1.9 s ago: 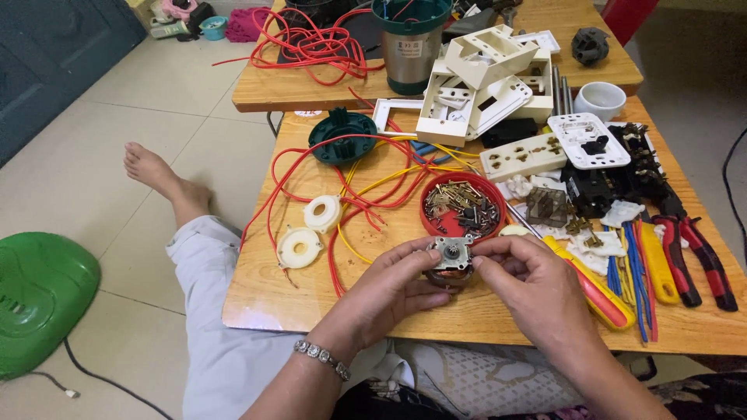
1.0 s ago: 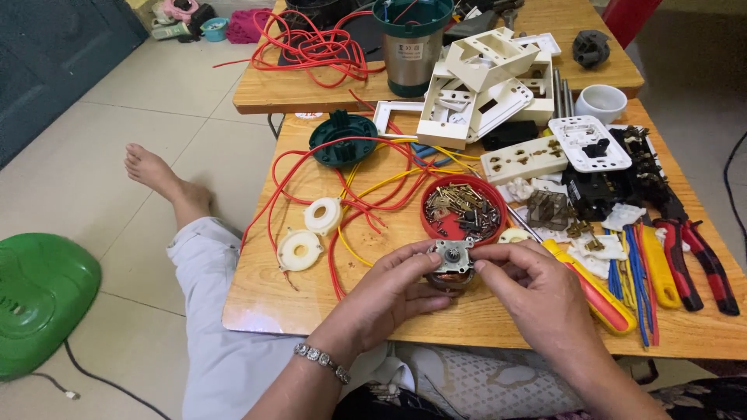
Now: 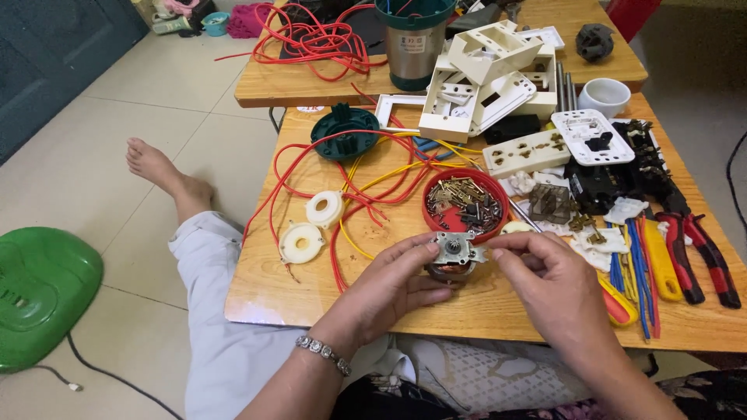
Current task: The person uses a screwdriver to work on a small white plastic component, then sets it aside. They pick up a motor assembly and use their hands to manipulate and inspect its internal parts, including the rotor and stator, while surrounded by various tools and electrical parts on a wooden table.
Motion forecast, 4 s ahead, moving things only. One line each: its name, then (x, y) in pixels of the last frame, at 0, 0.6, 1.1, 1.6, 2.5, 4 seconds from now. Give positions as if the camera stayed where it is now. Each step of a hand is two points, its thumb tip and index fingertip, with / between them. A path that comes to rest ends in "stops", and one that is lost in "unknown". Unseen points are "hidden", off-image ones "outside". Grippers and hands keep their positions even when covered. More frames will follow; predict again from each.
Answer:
left hand: (430, 249)/(447, 243) (422, 241)/(447, 238) (416, 241)/(444, 243) (419, 241)/(451, 239) (426, 236)/(450, 243) (425, 230)/(443, 227)
right hand: (498, 259)/(490, 253) (503, 261)/(491, 252) (456, 259)/(461, 230) (458, 269)/(479, 225) (472, 252)/(470, 241) (466, 249)/(443, 239)

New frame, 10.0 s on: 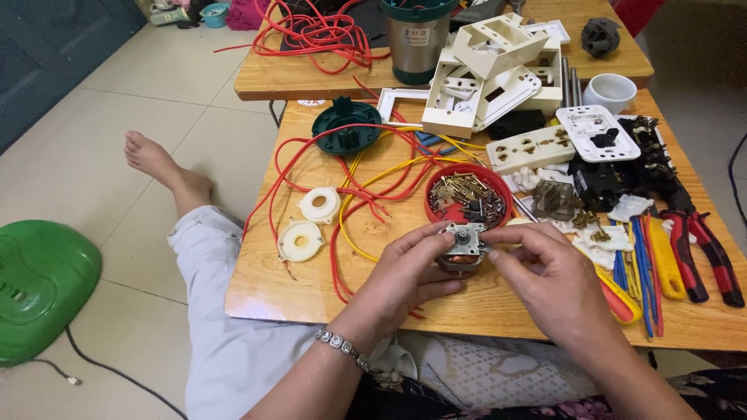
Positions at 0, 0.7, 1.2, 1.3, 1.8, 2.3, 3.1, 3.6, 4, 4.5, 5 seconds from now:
small metal motor assembly: (462, 246) (464, 245) (463, 245) (462, 245) (464, 245) (439, 244) (390, 227) (440, 259) (472, 247) (460, 234) (475, 242)
cream plastic spool-shaped component: (519, 222) (519, 222) (519, 222) (519, 222) (523, 237) (515, 227) (417, 222) stops
thin orange screwdriver: hidden hidden hidden hidden (539, 259) hidden hidden (513, 226) (528, 225) stops
left hand: (445, 238)/(458, 228) (446, 237)/(458, 228) (446, 236)/(458, 225) (446, 236)/(457, 226) (446, 237)/(457, 228) (418, 237)/(435, 223) (371, 221)/(378, 209) (421, 249)/(436, 246) (452, 240)/(467, 233) (445, 233)/(444, 219) (468, 247)/(467, 221)
right hand: (495, 259)/(487, 244) (498, 258)/(492, 249) (497, 259)/(486, 246) (503, 253)/(498, 246) (506, 261)/(535, 213) (510, 246)/(536, 215) (457, 240)/(466, 211) (516, 245)/(530, 247) (533, 241)/(544, 229) (537, 238)/(541, 224) (538, 231)/(523, 218)

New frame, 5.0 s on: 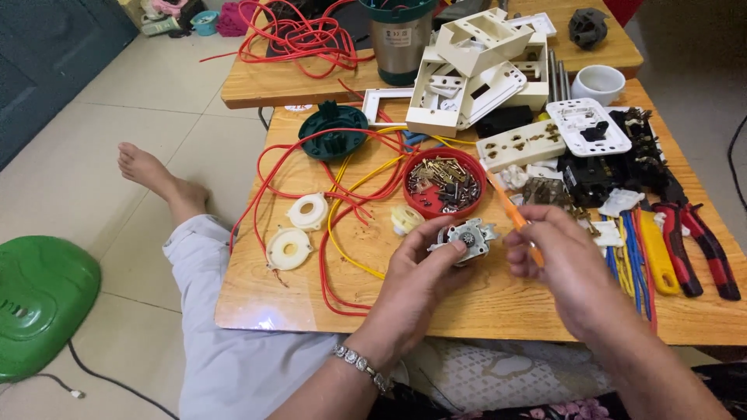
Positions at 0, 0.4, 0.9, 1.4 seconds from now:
thin orange screwdriver: (518, 220) (487, 220) (483, 226) (497, 234)
left hand: (457, 247)/(456, 221) (458, 255)/(452, 223) (465, 263)/(455, 223) (477, 273)/(463, 225)
right hand: (528, 229)/(514, 216) (493, 227)/(481, 247) (487, 230)/(473, 243) (493, 225)/(483, 240)

